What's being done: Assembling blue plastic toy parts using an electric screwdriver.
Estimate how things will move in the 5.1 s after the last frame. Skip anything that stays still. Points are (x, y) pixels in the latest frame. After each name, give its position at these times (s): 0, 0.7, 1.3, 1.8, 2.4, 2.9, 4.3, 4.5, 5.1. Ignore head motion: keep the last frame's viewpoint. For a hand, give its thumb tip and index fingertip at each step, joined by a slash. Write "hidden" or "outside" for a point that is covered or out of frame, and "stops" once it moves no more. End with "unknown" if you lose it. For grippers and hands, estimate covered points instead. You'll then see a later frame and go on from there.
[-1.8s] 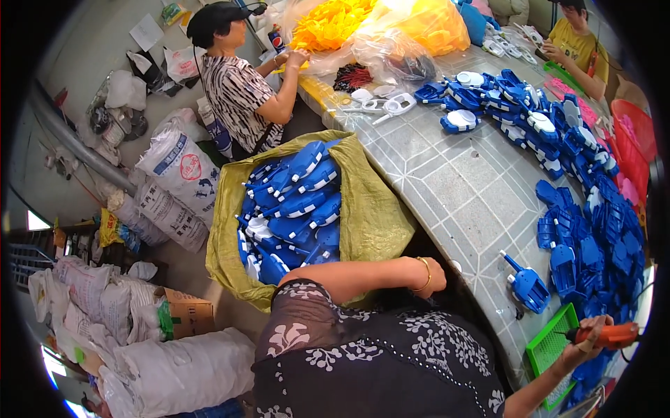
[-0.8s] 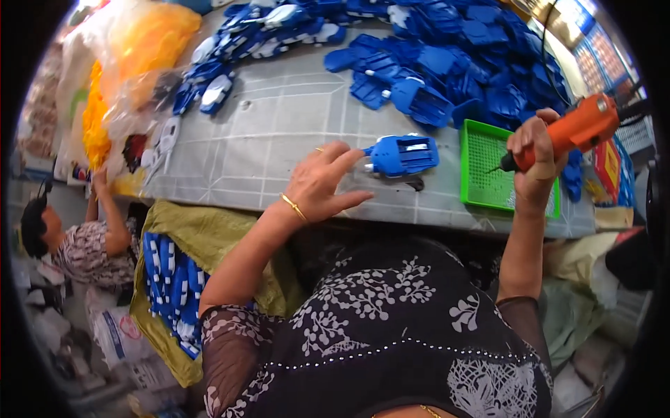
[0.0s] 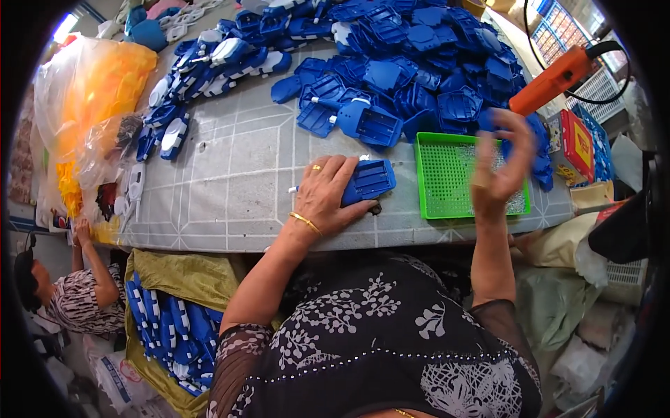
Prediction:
blue toy walkie-talkie: (356, 182) (362, 200) (365, 196) (354, 208) (353, 203) (350, 199) (354, 198) (361, 195) (361, 199)
blue toy walkie-talkie: (367, 122) (357, 153) stops
blue plastic battery cover: hidden hidden (461, 102) (354, 170) (387, 169) (381, 190) (368, 196) stops
left hand: (370, 204)/(358, 158) (367, 223)/(367, 180) (373, 219)/(367, 173) (345, 181)/(338, 148) (371, 206)/(355, 165) (367, 218)/(354, 172) stops
right hand: (476, 129)/(495, 114) (382, 146)/(384, 144) (469, 99)/(465, 89) (359, 171)/(349, 154) (395, 192)/(392, 156) (394, 211)/(381, 177) (399, 353)/(375, 346) outside (547, 107)/(566, 92)

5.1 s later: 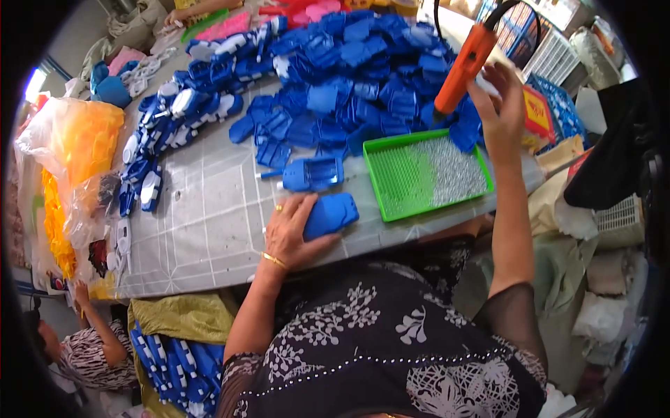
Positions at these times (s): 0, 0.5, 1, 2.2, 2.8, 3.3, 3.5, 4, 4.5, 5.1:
orange electric screwdriver: (465, 70) (460, 103) (442, 114) (435, 133) (435, 133) (435, 126) (411, 132) (395, 135) (399, 129) (386, 132)
right hand: (476, 85)/(495, 64) (443, 102)/(433, 90) (410, 131)/(416, 127) (398, 145)/(408, 150) (397, 146)/(407, 150) (412, 131)/(413, 136) (389, 143)/(391, 143) (370, 153)/(376, 151) (378, 146)/(374, 137) (376, 146)/(359, 138)

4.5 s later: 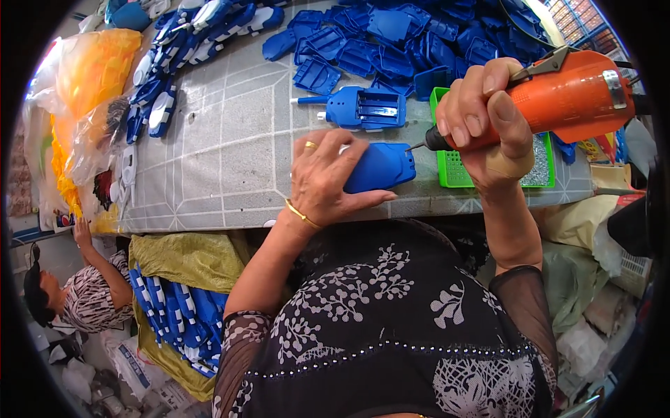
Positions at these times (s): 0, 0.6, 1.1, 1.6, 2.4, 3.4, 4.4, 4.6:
orange electric screwdriver: (550, 100) (562, 108) (559, 113) (552, 113) (550, 118) (493, 70) (597, 55) (597, 55)
blue toy walkie-talkie: (368, 167) (374, 165) (371, 166) (372, 166) (375, 164) (376, 164) (370, 163) (208, 190)
blue plastic battery cover: (388, 164) (397, 163) (397, 164) (397, 164) (393, 161) (394, 161) (390, 157) (221, 176)
left hand: (389, 194)/(366, 145) (392, 166)/(385, 160) (386, 165)/(380, 162) (385, 164)/(380, 160) (402, 185)/(382, 139) (398, 181)/(383, 142) (361, 192)/(341, 141) (235, 219)/(188, 176)
right hand: (498, 105)/(486, 88) (515, 109)/(486, 85) (506, 111)/(478, 89) (493, 110)/(469, 90) (485, 109)/(487, 110) (413, 102)/(437, 104) (533, 81)/(544, 69) (528, 95)/(538, 74)

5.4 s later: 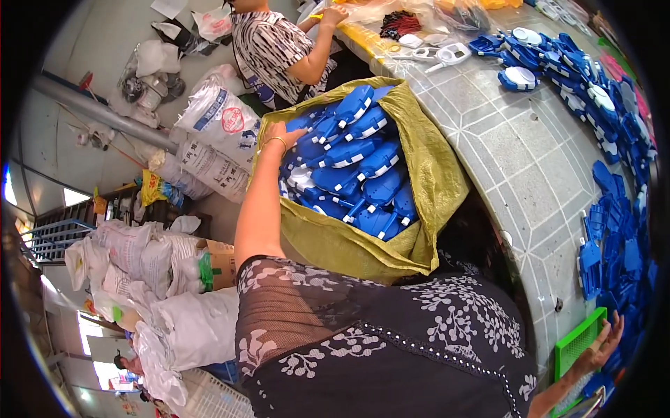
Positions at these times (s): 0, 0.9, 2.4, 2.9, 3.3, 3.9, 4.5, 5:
blue toy walkie-talkie: (590, 268) (590, 268) (559, 249) (555, 276) (559, 279) (559, 278) (561, 278) (565, 272)
blue toy walkie-talkie: (518, 79) (518, 79) (518, 79) (591, 269) (594, 223) stops
left hand: (306, 133)/(284, 129) (432, 101)/(416, 73) (545, 271)/(559, 247) (544, 293)/(572, 260) (546, 295)/(574, 264) (546, 295)/(574, 265) (549, 295)/(576, 263) (554, 290)/(576, 257)
right hand: (611, 328)/(622, 317) (612, 307)/(623, 293) (565, 252)/(570, 229) (594, 288)/(608, 277) (619, 279)/(635, 266) unknown

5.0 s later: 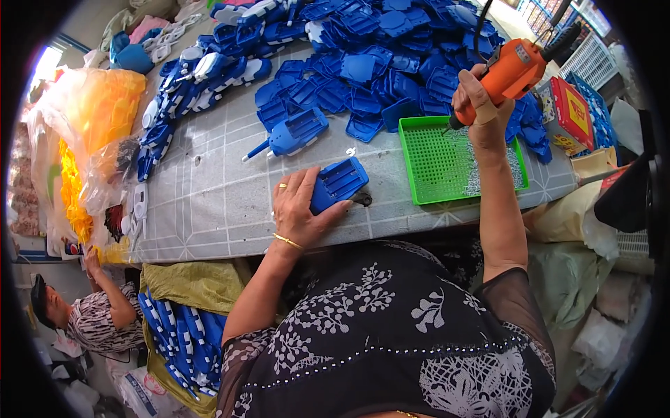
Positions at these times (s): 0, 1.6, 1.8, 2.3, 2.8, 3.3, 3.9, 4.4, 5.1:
orange electric screwdriver: (500, 80) (487, 44) stops
blue toy walkie-talkie: (332, 185) (361, 184) (363, 183) (363, 183) (362, 183) stops
blue plastic battery cover: hidden hidden hidden hidden hidden (373, 140) (375, 139) (393, 156) (377, 170)
left hand: (346, 204)/(318, 168) (371, 202)/(351, 163) stops
right hand: (462, 73)/(467, 76) (322, 143)/(308, 115) (369, 105)/(364, 97) (373, 133)/(371, 127) (363, 113)/(357, 109) (368, 123)/(367, 124) (378, 133)/(375, 113) (402, 146)/(403, 130) (400, 184)/(387, 159)

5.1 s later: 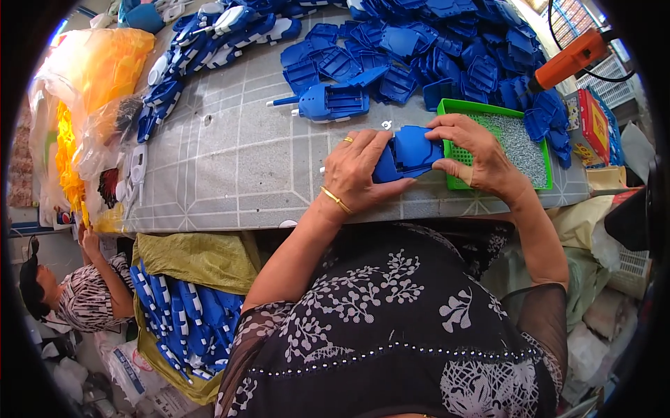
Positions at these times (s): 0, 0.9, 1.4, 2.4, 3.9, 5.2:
orange electric screwdriver: (569, 60) (569, 60) (569, 60) (566, 62) (554, 112) (519, 69)
blue plastic battery cover: (417, 147) (411, 154) (411, 155) (408, 155) (403, 145) (404, 148)
left hand: (409, 181)/(391, 135) (405, 185)/(391, 134) (408, 186)/(391, 136) (402, 178)/(391, 136) (401, 167)/(384, 129) (401, 173)/(384, 131)
right hand: (439, 165)/(431, 137) (436, 169)/(420, 145) (437, 169)/(416, 146) (545, 60)/(542, 45) (479, 118)/(485, 108) (458, 78)/(456, 73)

